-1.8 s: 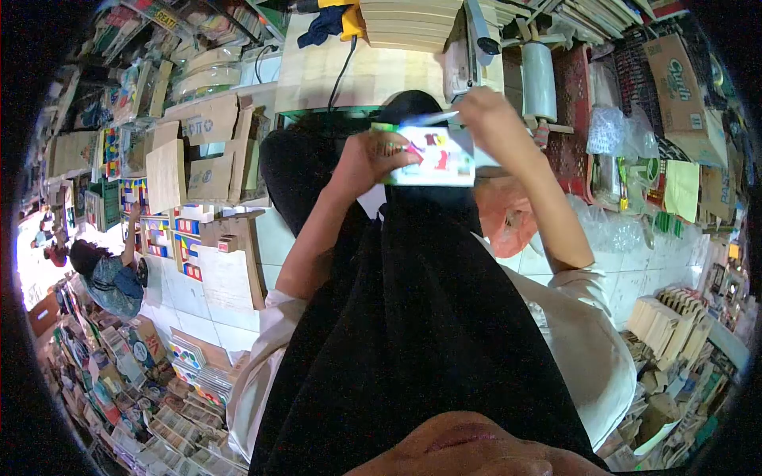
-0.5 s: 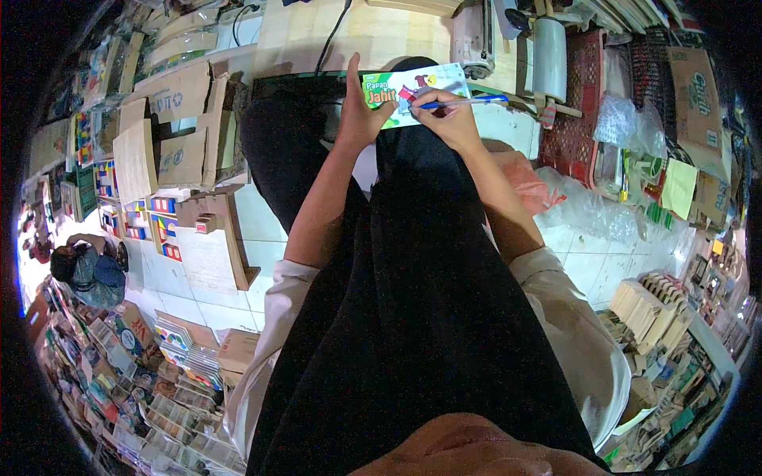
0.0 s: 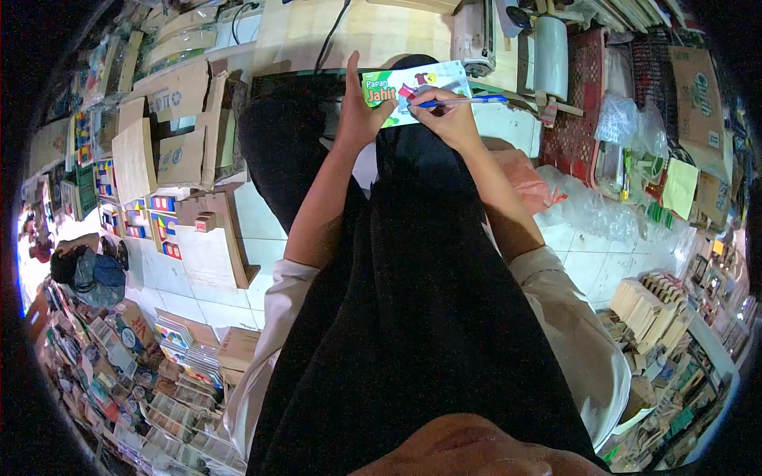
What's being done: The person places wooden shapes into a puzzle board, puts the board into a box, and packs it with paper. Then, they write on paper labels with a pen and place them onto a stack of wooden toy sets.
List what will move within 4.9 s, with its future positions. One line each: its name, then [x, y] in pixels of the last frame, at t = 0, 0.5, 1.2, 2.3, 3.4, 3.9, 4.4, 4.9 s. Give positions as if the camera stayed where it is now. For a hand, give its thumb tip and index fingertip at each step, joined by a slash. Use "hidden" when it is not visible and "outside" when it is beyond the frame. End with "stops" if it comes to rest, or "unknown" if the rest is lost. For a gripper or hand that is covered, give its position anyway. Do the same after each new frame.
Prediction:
blue pen: [462, 101] [502, 103] [515, 115] hidden [465, 91] [462, 97] [497, 100] [526, 89]
printed paper label: hidden hidden hidden [411, 100] [414, 94] [414, 94] [413, 94] [426, 89]
left hand: [396, 103]/[357, 55] [392, 104]/[353, 56] [381, 103]/[349, 65] [375, 101]/[353, 65] [380, 98]/[379, 84] stops
right hand: [413, 109]/[416, 105] [454, 84]/[449, 80] [466, 102]/[478, 94] unknown

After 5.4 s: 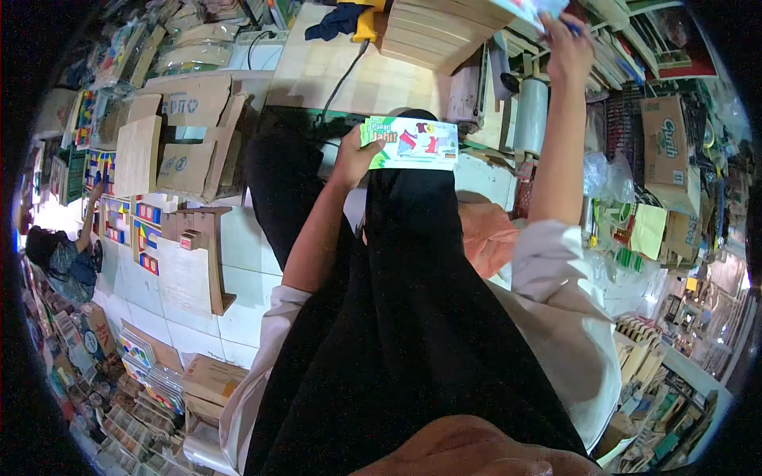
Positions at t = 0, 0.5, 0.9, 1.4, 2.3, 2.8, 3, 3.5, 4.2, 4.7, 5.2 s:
blue pen: [580, 33] [577, 62] [455, 146] [450, 147] [502, 149] [567, 117] [583, 31] [527, 79] [446, 153] [444, 154] [493, 158]
printed paper label: [412, 144] [409, 142] [410, 143] [410, 143] [419, 143] [468, 60] outside hidden hidden hidden hidden
right hand: [546, 17]/[555, 18] [506, 47]/[502, 51] [413, 150]/[414, 145] [410, 153]/[411, 149] [454, 151]/[469, 140] [525, 82]/[542, 77] [534, 1]/[543, 3] [469, 78]/[467, 70] [408, 157]/[410, 152] [407, 158]/[409, 153] [452, 146]/[463, 137]

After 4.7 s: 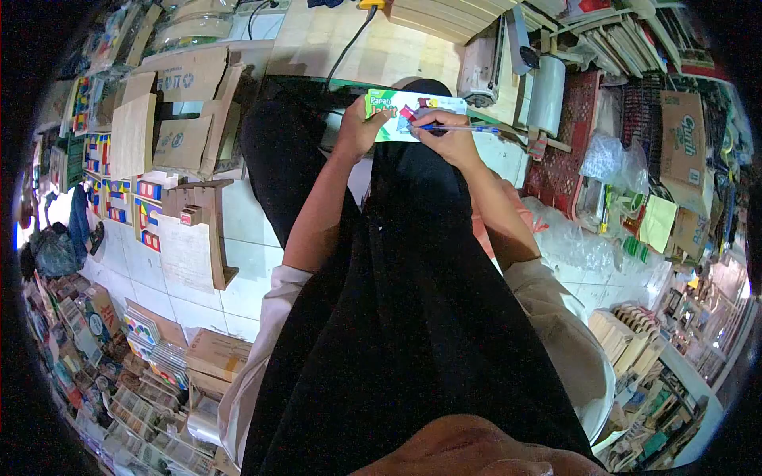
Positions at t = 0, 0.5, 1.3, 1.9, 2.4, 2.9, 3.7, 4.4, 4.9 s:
blue pen: [456, 127] [507, 135] [613, 92] [594, 49] [463, 123] [459, 124] [513, 116] outside [475, 113]
printed paper label: [417, 117] [419, 118] [489, 15] hidden hidden hidden hidden hidden hidden
printed paper label: hidden hidden [421, 117] [421, 116] [422, 116] [421, 116] [434, 114] outside hidden
right hand: [415, 130]/[418, 125] [464, 119]/[477, 111] [553, 43]/[572, 42] [530, 9]/[520, 5] [420, 127]/[421, 122] [418, 127]/[420, 123] [474, 119]/[486, 113] outside [430, 116]/[428, 111]

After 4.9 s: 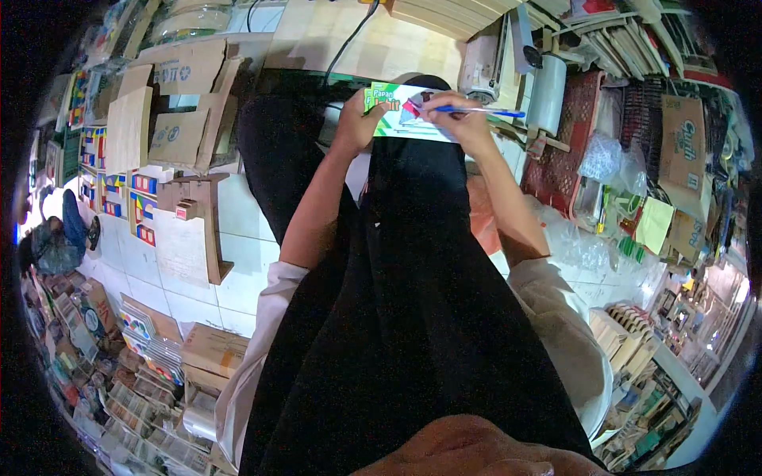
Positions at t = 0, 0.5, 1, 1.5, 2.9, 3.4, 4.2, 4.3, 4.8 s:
blue pen: [476, 111] [460, 117] [500, 131] [519, 124] [464, 121] [456, 125] [502, 138] [514, 125] [567, 130]
printed paper label: [417, 112] [419, 112] [418, 113] [438, 109] hidden hidden hidden hidden hidden
printed paper label: hidden hidden hidden hidden [415, 115] [417, 116] [419, 118] [425, 114] [472, 71]
right hand: [431, 113]/[429, 108] [416, 123]/[417, 118] [466, 107]/[471, 102] [483, 116]/[494, 111] [417, 125]/[419, 121] [414, 131]/[414, 126] [462, 120]/[472, 114] [462, 122]/[474, 112] [526, 87]/[537, 88]

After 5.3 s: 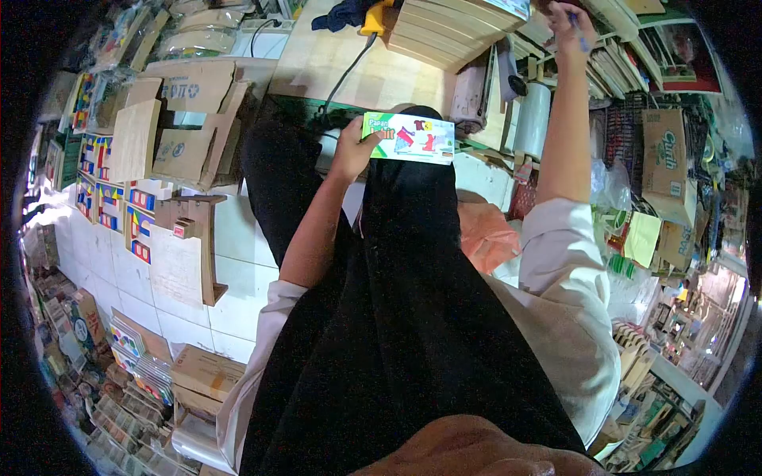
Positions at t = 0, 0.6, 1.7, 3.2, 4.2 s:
blue pen: [577, 30] [454, 148] [492, 159] [459, 147] [489, 158]
right hand: [549, 6]/[560, 9] [413, 152]/[415, 149] [452, 145]/[463, 138] [416, 147]/[417, 143] [458, 136]/[463, 130]

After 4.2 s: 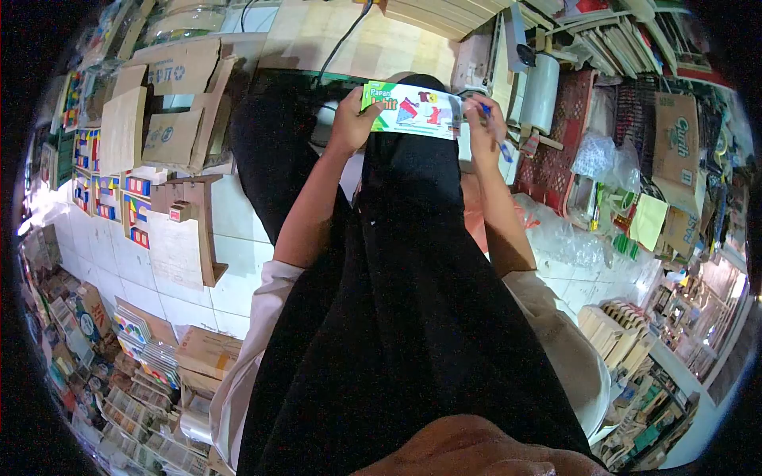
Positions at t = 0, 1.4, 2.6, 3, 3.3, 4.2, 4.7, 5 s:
blue pen: [495, 131] [520, 86] [495, 137] [508, 124] [621, 98] [415, 44] [414, 37] [414, 37]
stack of paper labels: [411, 111] [410, 108] [407, 111] [406, 108] [403, 106] [395, 112] [385, 94] [364, 43]
printed paper label: hidden [414, 108] [413, 110] [427, 104] [508, 1] outside stops
left hand: [383, 104]/[380, 95] [379, 104]/[378, 94] [378, 104]/[376, 96] [379, 102]/[376, 95] [372, 101]/[371, 93] [360, 101]/[353, 107] [344, 87]/[335, 86] [340, 85]/[307, 74]
right hand: [462, 107]/[468, 100] [469, 70]/[465, 65] [458, 108]/[464, 100] [465, 117]/[482, 109] [558, 44]/[581, 44] [432, 65]/[445, 61] [420, 94]/[415, 87] [390, 55]/[389, 50]

